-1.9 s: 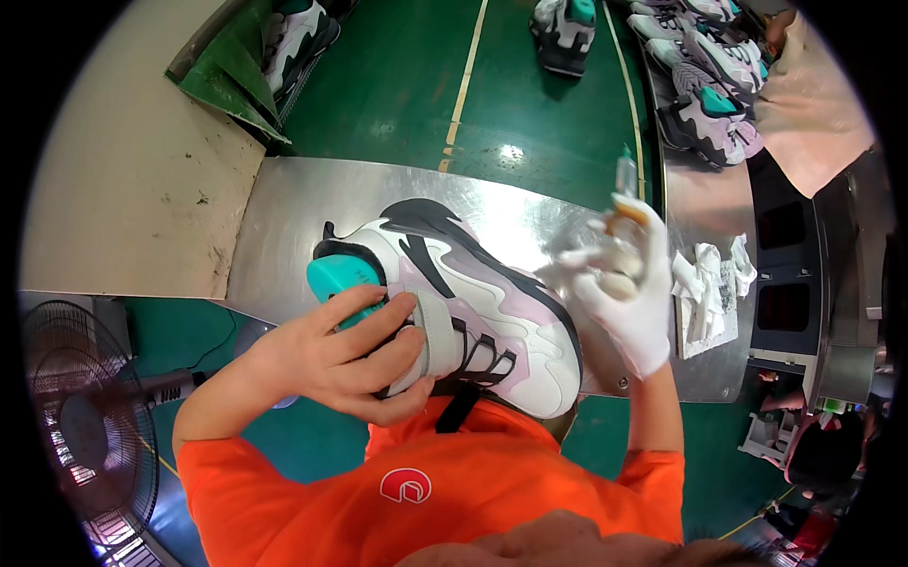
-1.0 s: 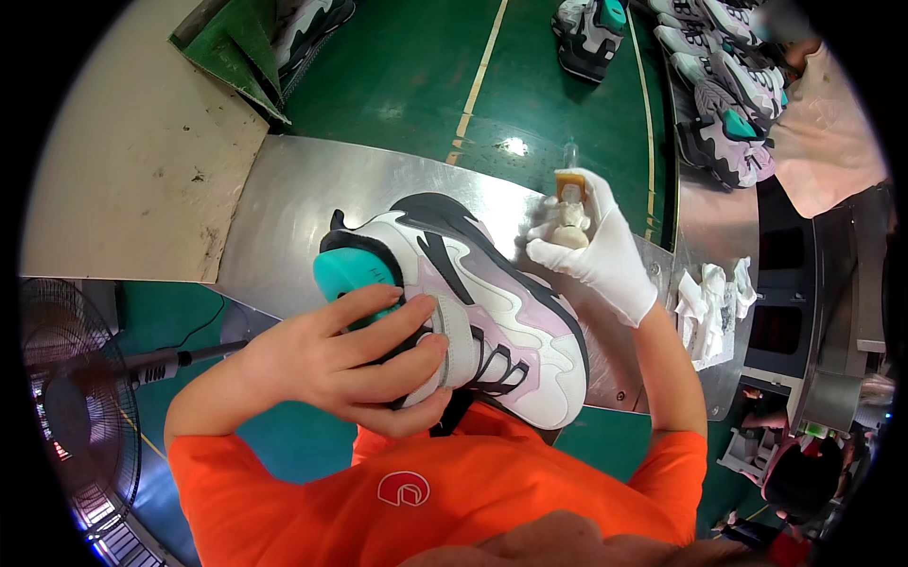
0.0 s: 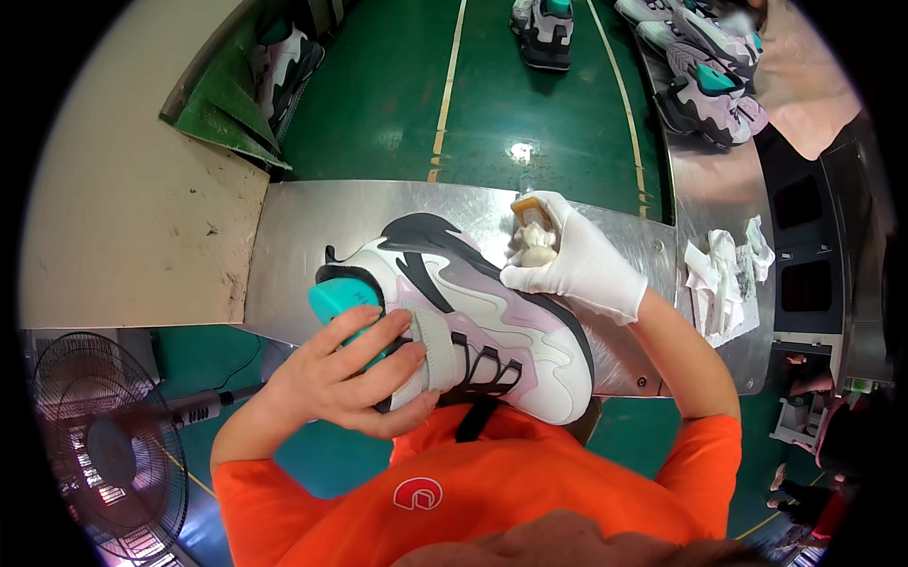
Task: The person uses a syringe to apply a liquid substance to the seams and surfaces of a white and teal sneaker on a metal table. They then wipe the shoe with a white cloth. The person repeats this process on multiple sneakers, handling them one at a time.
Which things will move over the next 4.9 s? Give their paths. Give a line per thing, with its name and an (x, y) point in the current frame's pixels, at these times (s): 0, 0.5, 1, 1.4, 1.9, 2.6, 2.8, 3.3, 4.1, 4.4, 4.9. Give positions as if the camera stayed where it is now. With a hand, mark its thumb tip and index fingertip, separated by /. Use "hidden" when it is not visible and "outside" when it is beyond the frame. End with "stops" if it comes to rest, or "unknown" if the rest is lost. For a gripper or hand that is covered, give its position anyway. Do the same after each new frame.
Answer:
white, lilac and black sneaker: (461, 320) (451, 326) (460, 320) (455, 322) (467, 276) (314, 60) (301, 69) stops
white, lilac and black sneaker: (543, 30) (543, 30) (543, 30) (543, 30) (543, 30) (543, 30) (543, 30) (590, 74) (509, 299) (506, 293) (507, 288)
syringe with white cloth: (532, 227) (655, 254) (545, 224) (520, 231) (676, 278) (689, 339) (692, 344) (697, 318) (702, 331) (647, 304) (632, 295)
left hand: (410, 377)/(430, 398) (398, 387)/(416, 403) (408, 377)/(432, 384) (404, 379)/(428, 383) (380, 259)/(377, 212) (307, 26)/(298, 9) outside (534, 104)/(563, 82) (459, 355)/(490, 361) (461, 347)/(502, 355) (472, 341)/(509, 348)
right hand: (509, 278)/(517, 213) (613, 305)/(644, 229) (507, 274)/(535, 208) (493, 279)/(511, 215) (631, 290)/(686, 251) (653, 336)/(707, 322) (653, 336)/(702, 319) (659, 314)/(701, 295) (688, 369)/(693, 321) (715, 385)/(648, 295) (720, 376)/(636, 283)

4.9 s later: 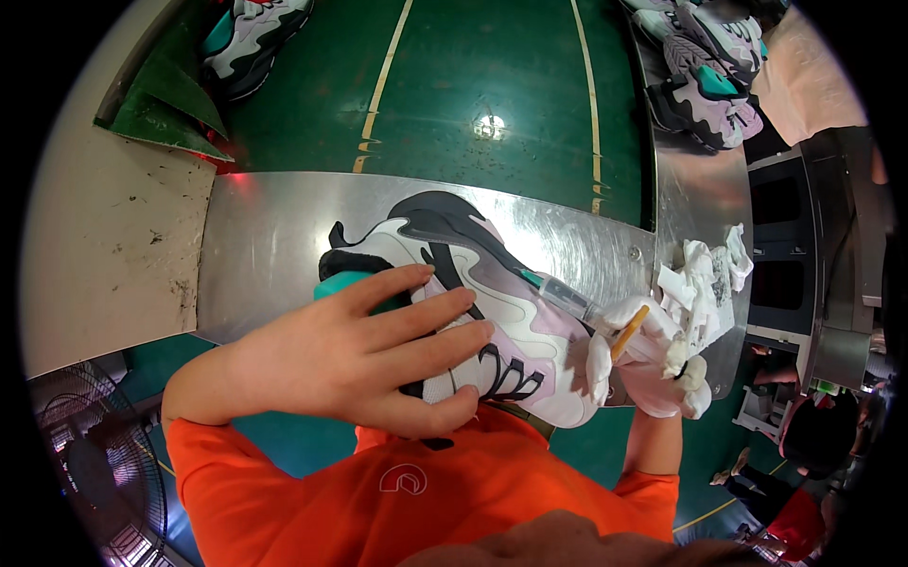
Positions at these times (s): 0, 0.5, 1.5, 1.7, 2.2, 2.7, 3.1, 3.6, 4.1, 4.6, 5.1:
syringe with white cloth: (603, 319) (687, 346) (707, 370) (702, 365) (690, 350) (700, 340) (644, 347) (602, 346) (603, 344) (703, 348) (683, 349)
left hand: (427, 371)/(466, 387) (416, 382)/(443, 402) (437, 415)/(450, 408) (438, 411)/(448, 411) (432, 400)/(439, 411) (449, 404)/(457, 404) (441, 402)/(448, 408) (441, 403)/(449, 409) (445, 408)/(452, 408) (445, 408)/(452, 407) (424, 392)/(433, 414)
right hand: (688, 414)/(608, 304) (679, 397)/(692, 313) (682, 383)/(718, 340) (673, 378)/(707, 340) (662, 364)/(696, 325) (659, 364)/(692, 322) (650, 427)/(648, 339) (653, 452)/(600, 338) (670, 459)/(604, 341) (660, 393)/(713, 314) (644, 355)/(696, 322)

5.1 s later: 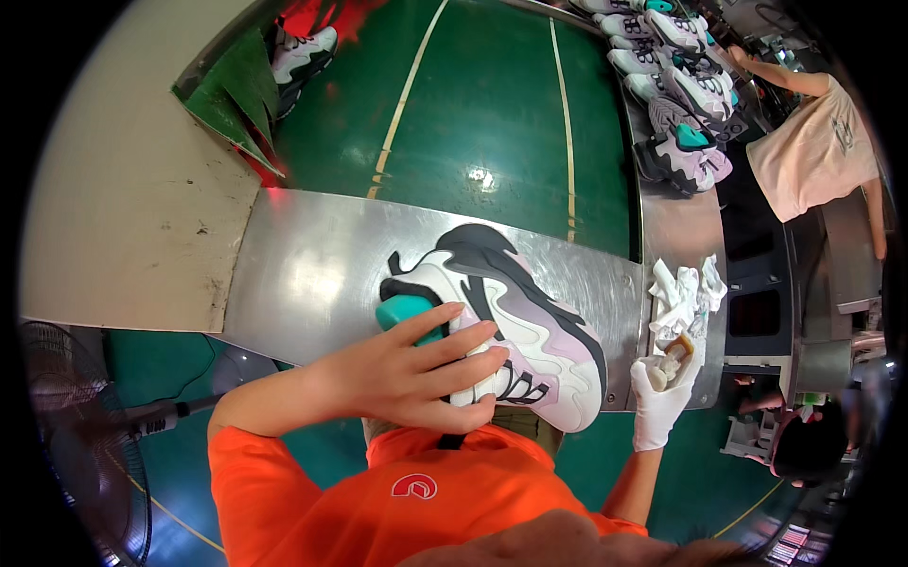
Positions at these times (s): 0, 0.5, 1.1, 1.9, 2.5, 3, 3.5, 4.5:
white, lilac and black sneaker: (499, 326) (528, 282) (558, 291) (520, 281) (478, 282) (470, 291) (460, 288) (467, 279)
syringe with white cloth: (672, 357) (648, 360) (644, 361) (640, 363) (639, 367) (643, 380) (608, 319) (604, 298)
left hand: (466, 386)/(480, 399) (466, 368)/(494, 373) (477, 380)/(522, 382) (456, 336)/(484, 354) (401, 312)/(430, 316) (398, 344)/(426, 345) (405, 349)/(432, 346) (420, 352)/(445, 337)
right hand: (640, 365)/(682, 335) (618, 359)/(662, 341) (614, 361)/(657, 342) (607, 361)/(652, 345) (606, 363)/(652, 346) (614, 399)/(639, 359) (684, 399)/(643, 316) (694, 352)/(639, 262)

